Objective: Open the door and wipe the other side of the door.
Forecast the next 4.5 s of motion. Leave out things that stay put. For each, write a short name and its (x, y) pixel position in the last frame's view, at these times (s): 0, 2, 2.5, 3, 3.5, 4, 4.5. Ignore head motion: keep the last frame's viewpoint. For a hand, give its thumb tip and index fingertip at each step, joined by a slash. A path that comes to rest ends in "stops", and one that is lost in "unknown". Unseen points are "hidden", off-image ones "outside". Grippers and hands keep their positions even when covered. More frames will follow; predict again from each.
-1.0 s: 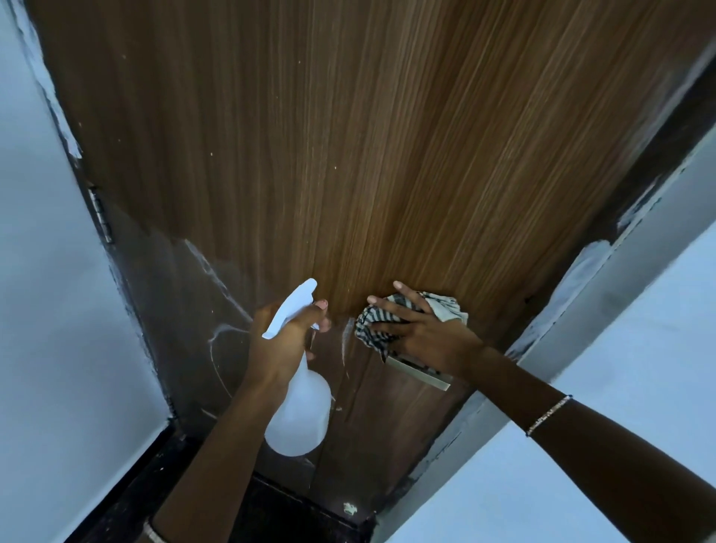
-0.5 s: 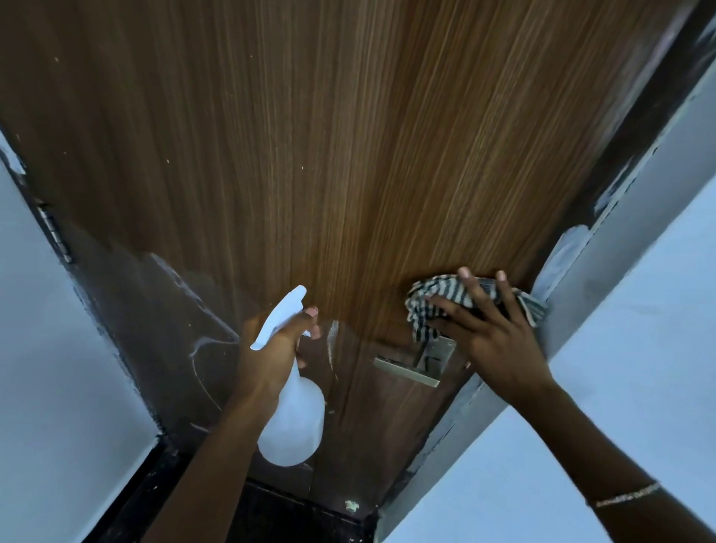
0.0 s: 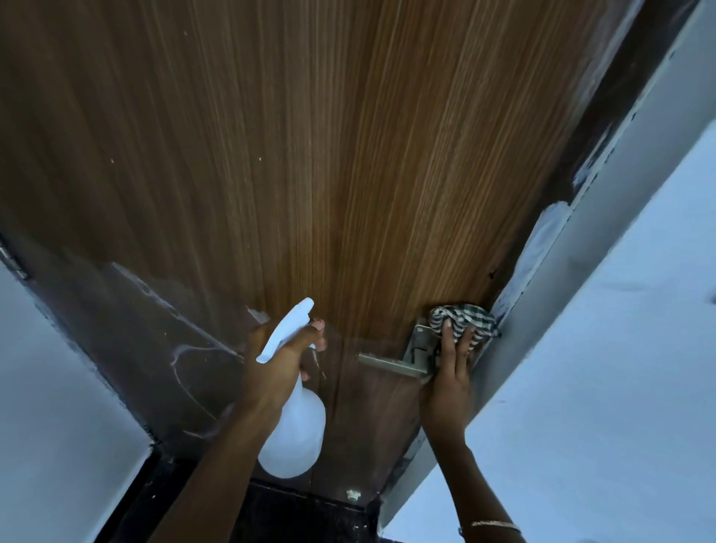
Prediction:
white spray bottle: hidden hidden (255, 409) (218, 393) (203, 390) (166, 405) (184, 422)
black and white checked cloth: (462, 328) hidden hidden (368, 352) (380, 346) (365, 281) (356, 338)

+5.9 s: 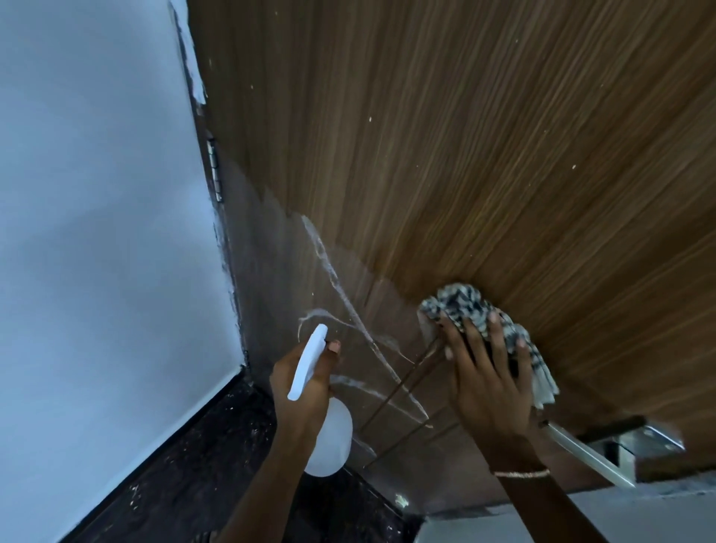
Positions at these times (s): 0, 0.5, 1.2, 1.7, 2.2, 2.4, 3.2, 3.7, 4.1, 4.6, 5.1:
white spray bottle: (331, 419) (302, 398) (277, 391) (237, 357) (207, 317) (189, 308) (159, 291) (151, 290) (152, 285) (144, 277) (137, 283)
black and white checked cloth: (488, 330) (391, 275) (396, 248) (339, 217) (365, 246) (296, 193) (257, 175) (289, 208) (252, 210) (255, 169) (262, 207)
left hand: (333, 342)/(333, 355) (304, 321)/(307, 332) (279, 314)/(281, 324) (249, 284)/(243, 291) (217, 252)/(206, 249) (202, 246)/(195, 244) (168, 229)/(177, 234) (158, 226)/(169, 235) (167, 229)/(168, 233) (166, 230)/(161, 227) (159, 235)/(157, 231)
right hand: (459, 352)/(462, 316) (380, 297)/(369, 269) (383, 274)/(369, 240) (323, 241)/(313, 207) (346, 275)/(337, 240) (283, 216)/(270, 182) (247, 199)/(237, 171) (275, 228)/(271, 201) (236, 232)/(240, 208) (240, 192)/(238, 163) (250, 226)/(248, 204)

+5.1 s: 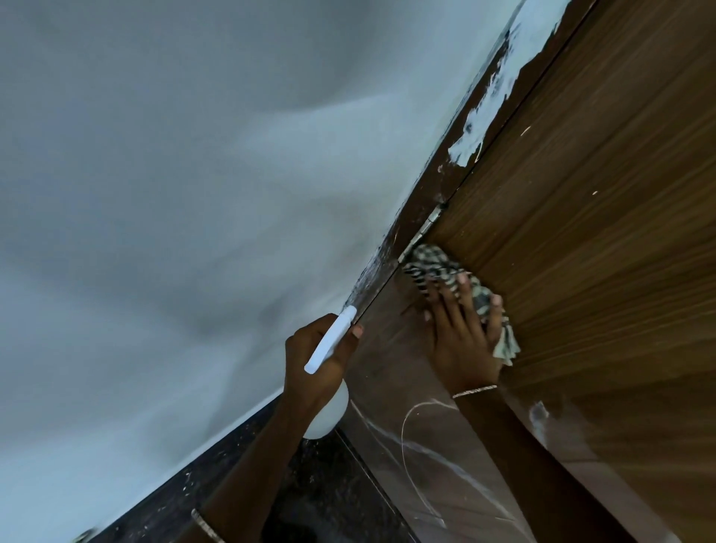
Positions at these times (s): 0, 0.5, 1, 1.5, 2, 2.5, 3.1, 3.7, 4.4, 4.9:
white spray bottle: (332, 399) (327, 400) (326, 397) (342, 407) (381, 440) (416, 477) outside outside outside outside
black and white checked cloth: (460, 290) (404, 307) (395, 286) (474, 347) (581, 417) (508, 352) (560, 401) (638, 466) (697, 529) outside
left hand: (357, 327)/(360, 326) (352, 328)/(346, 343) (353, 327)/(347, 340) (375, 338)/(373, 339) (413, 369)/(410, 362) (448, 397)/(442, 385) (540, 511)/(513, 478) outside outside outside
right hand: (436, 308)/(441, 281) (393, 326)/(393, 299) (382, 308)/(382, 280) (451, 359)/(451, 335) (545, 427)/(546, 397) (480, 368)/(483, 337) (532, 417)/(538, 385) (598, 481)/(618, 449) (657, 542)/(669, 509) outside

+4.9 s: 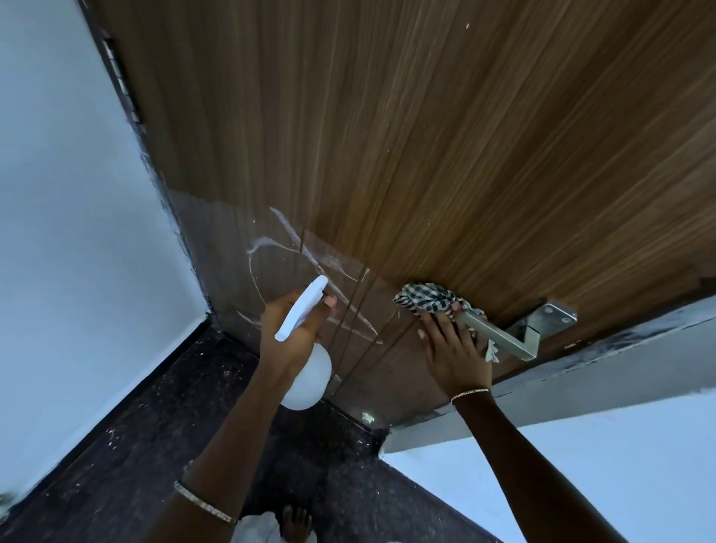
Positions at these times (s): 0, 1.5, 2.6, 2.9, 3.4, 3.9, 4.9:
white spray bottle: (310, 365) (213, 343) (132, 270) (114, 260) (106, 257) (122, 282) (220, 368)
black and white checked cloth: (443, 310) (289, 201) (280, 232) (182, 173) (264, 232) (242, 213) (371, 291)
left hand: (325, 299)/(331, 296) (228, 277)/(226, 302) (152, 225)/(155, 223) (138, 219)/(133, 216) (128, 211)/(123, 205) (137, 228)/(142, 232) (235, 306)/(237, 307)
right hand: (428, 328)/(429, 306) (283, 226)/(270, 195) (270, 253)/(265, 236) (175, 194)/(165, 170) (258, 250)/(247, 231) (241, 235)/(228, 211) (365, 312)/(349, 288)

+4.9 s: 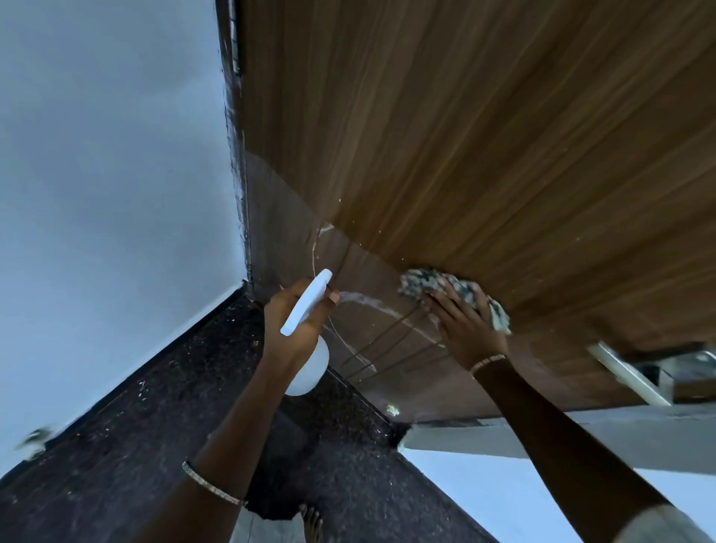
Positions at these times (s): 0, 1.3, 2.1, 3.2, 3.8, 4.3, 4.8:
white spray bottle: (311, 357) (428, 429) (399, 397) (382, 385) (360, 377) (361, 375) (356, 372)
black and white checked cloth: (454, 293) (583, 396) (590, 396) (541, 410) (520, 396) (481, 364) (514, 344)
left hand: (333, 293)/(331, 294) (461, 373)/(454, 366) (447, 365)/(439, 371) (421, 366)/(425, 360) (401, 354)/(394, 364) (394, 361)/(401, 351) (391, 358)/(396, 348)
right hand: (443, 314)/(430, 286) (536, 392)/(579, 387) (551, 377)/(589, 393) (512, 393)/(546, 398) (493, 383)/(527, 383) (464, 353)/(488, 347) (486, 333)/(512, 323)

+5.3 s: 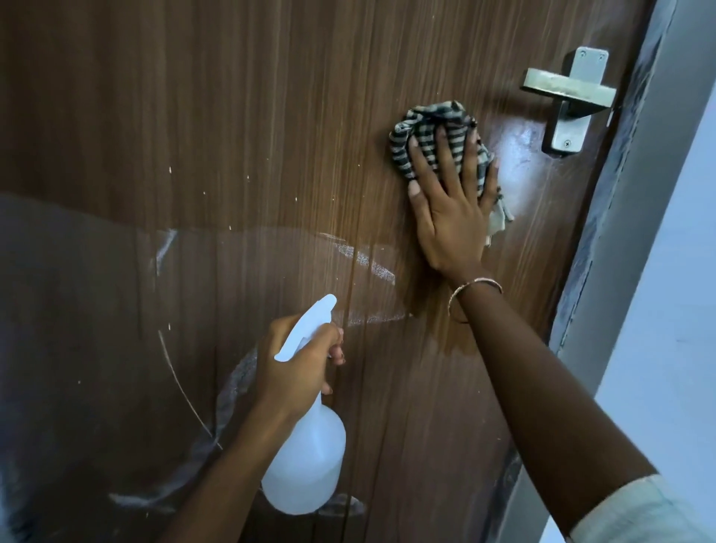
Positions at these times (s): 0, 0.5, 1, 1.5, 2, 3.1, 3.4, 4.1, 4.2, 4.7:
white spray bottle: (308, 429) (265, 436) (219, 435) (200, 439) (156, 452) (39, 460) (41, 443) (7, 428) outside outside
black and white checked cloth: (444, 157) (422, 237) (359, 220) (354, 157) (303, 145) (220, 247) (152, 173) (89, 228) (120, 235) (109, 234)
left hand: (328, 326)/(333, 332) (290, 327)/(284, 335) (237, 319)/(232, 327) (224, 318)/(223, 316) (188, 321)/(186, 325) (96, 314)/(82, 317) (83, 310)/(74, 309) (37, 297)/(39, 293) (32, 305)/(34, 301) outside
right hand: (419, 181)/(425, 141) (395, 255)/(401, 218) (329, 246)/(333, 205) (326, 182)/(325, 138) (275, 178)/(269, 133) (200, 290)/(182, 250) (131, 210)/(112, 168) (63, 270)/(47, 233) (101, 277)/(78, 237) (82, 279)/(65, 228)

